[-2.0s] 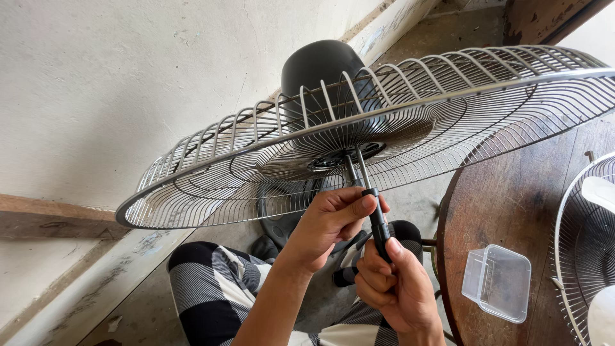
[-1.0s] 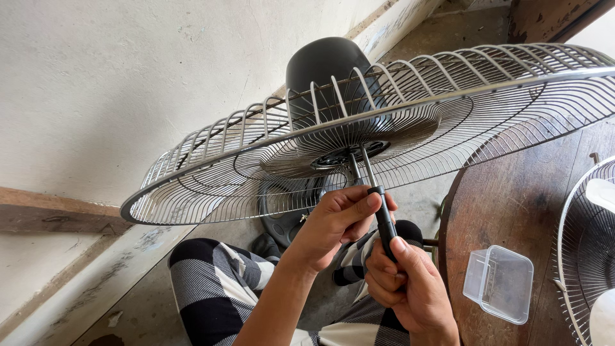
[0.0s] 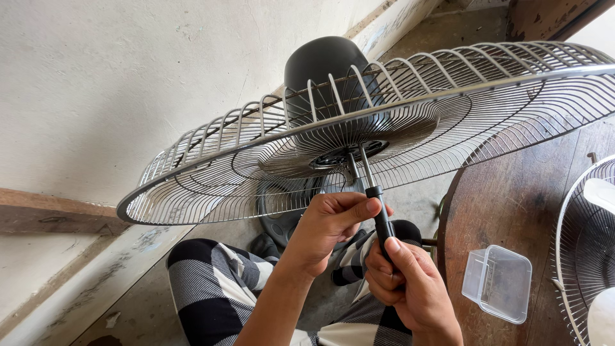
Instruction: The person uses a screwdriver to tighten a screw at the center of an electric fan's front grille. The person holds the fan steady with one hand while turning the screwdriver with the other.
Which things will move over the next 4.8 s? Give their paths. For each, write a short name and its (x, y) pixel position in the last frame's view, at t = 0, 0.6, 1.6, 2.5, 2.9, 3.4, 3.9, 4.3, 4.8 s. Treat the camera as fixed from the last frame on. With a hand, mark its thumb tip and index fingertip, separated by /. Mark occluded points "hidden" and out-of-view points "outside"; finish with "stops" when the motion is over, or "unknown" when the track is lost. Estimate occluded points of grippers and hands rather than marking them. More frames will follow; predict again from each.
black-handled screwdriver: (378, 203) (375, 205) (374, 211) (373, 209) (372, 207) (371, 206) (370, 208) (372, 208) (363, 208)
left hand: (376, 203)/(384, 212) (373, 203)/(382, 214) (375, 211)/(386, 225) (370, 210)/(385, 222) (370, 207)/(385, 220) (365, 209)/(384, 219) (368, 210)/(383, 217) (369, 211)/(381, 219) (359, 210)/(374, 218)
right hand: (396, 237)/(390, 270) (399, 236)/(366, 266) (386, 243)/(368, 266) (385, 243)/(369, 270) (384, 242)/(369, 267) (379, 242)/(369, 267) (384, 239)/(370, 267) (399, 241)/(357, 265) (377, 242)/(357, 268)

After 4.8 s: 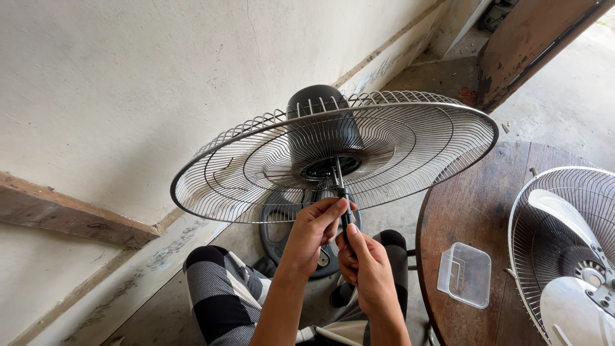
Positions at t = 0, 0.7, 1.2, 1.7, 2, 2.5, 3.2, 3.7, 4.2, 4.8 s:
left hand: (340, 201)/(353, 208) (344, 202)/(358, 209) (347, 208)/(350, 209) (345, 206)/(351, 208) (346, 206)/(351, 207) (344, 205)/(355, 207) (350, 208)/(352, 209) stops
right hand: (356, 227)/(341, 249) (358, 228)/(344, 250) (369, 225)/(339, 246) (364, 228)/(348, 252) (364, 228)/(350, 252) (362, 228)/(351, 251) (359, 228)/(349, 250) (358, 228)/(349, 250) (357, 229)/(349, 251) (371, 222)/(340, 247)

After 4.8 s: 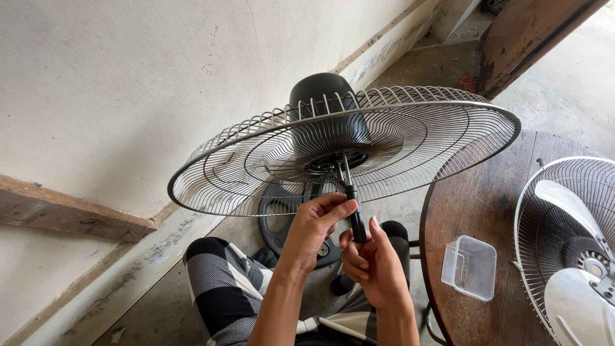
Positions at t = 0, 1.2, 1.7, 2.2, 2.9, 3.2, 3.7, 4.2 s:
right hand: (375, 220)/(343, 245) (370, 222)/(355, 247) (369, 223)/(353, 246) (369, 223)/(354, 245) (366, 222)/(352, 245) (365, 223)/(351, 247) (368, 224)/(345, 245) (365, 227)/(349, 249)

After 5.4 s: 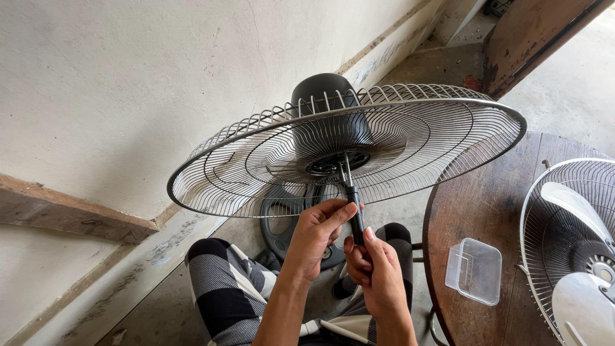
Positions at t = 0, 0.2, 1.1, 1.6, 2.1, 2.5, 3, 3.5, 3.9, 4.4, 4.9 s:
right hand: (372, 230)/(347, 248) (370, 232)/(349, 250) (366, 233)/(351, 250) (365, 232)/(351, 249) (365, 233)/(350, 249) (370, 234)/(350, 250) (366, 234)/(350, 248) (364, 234)/(350, 248) stops

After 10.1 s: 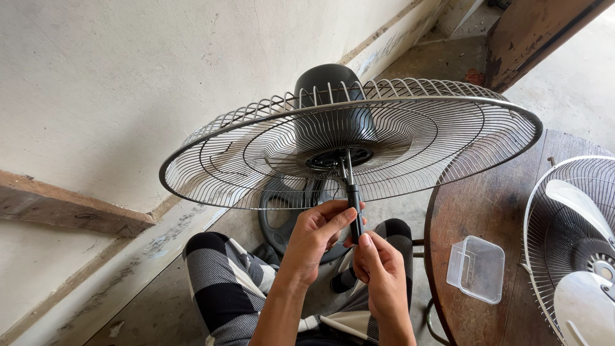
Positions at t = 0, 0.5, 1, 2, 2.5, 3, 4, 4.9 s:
right hand: (366, 235)/(347, 245) (360, 237)/(352, 243) (356, 238)/(355, 241) (360, 237)/(353, 245) (357, 237)/(353, 242) (360, 234)/(347, 240) (356, 237)/(355, 239) (367, 235)/(356, 234)

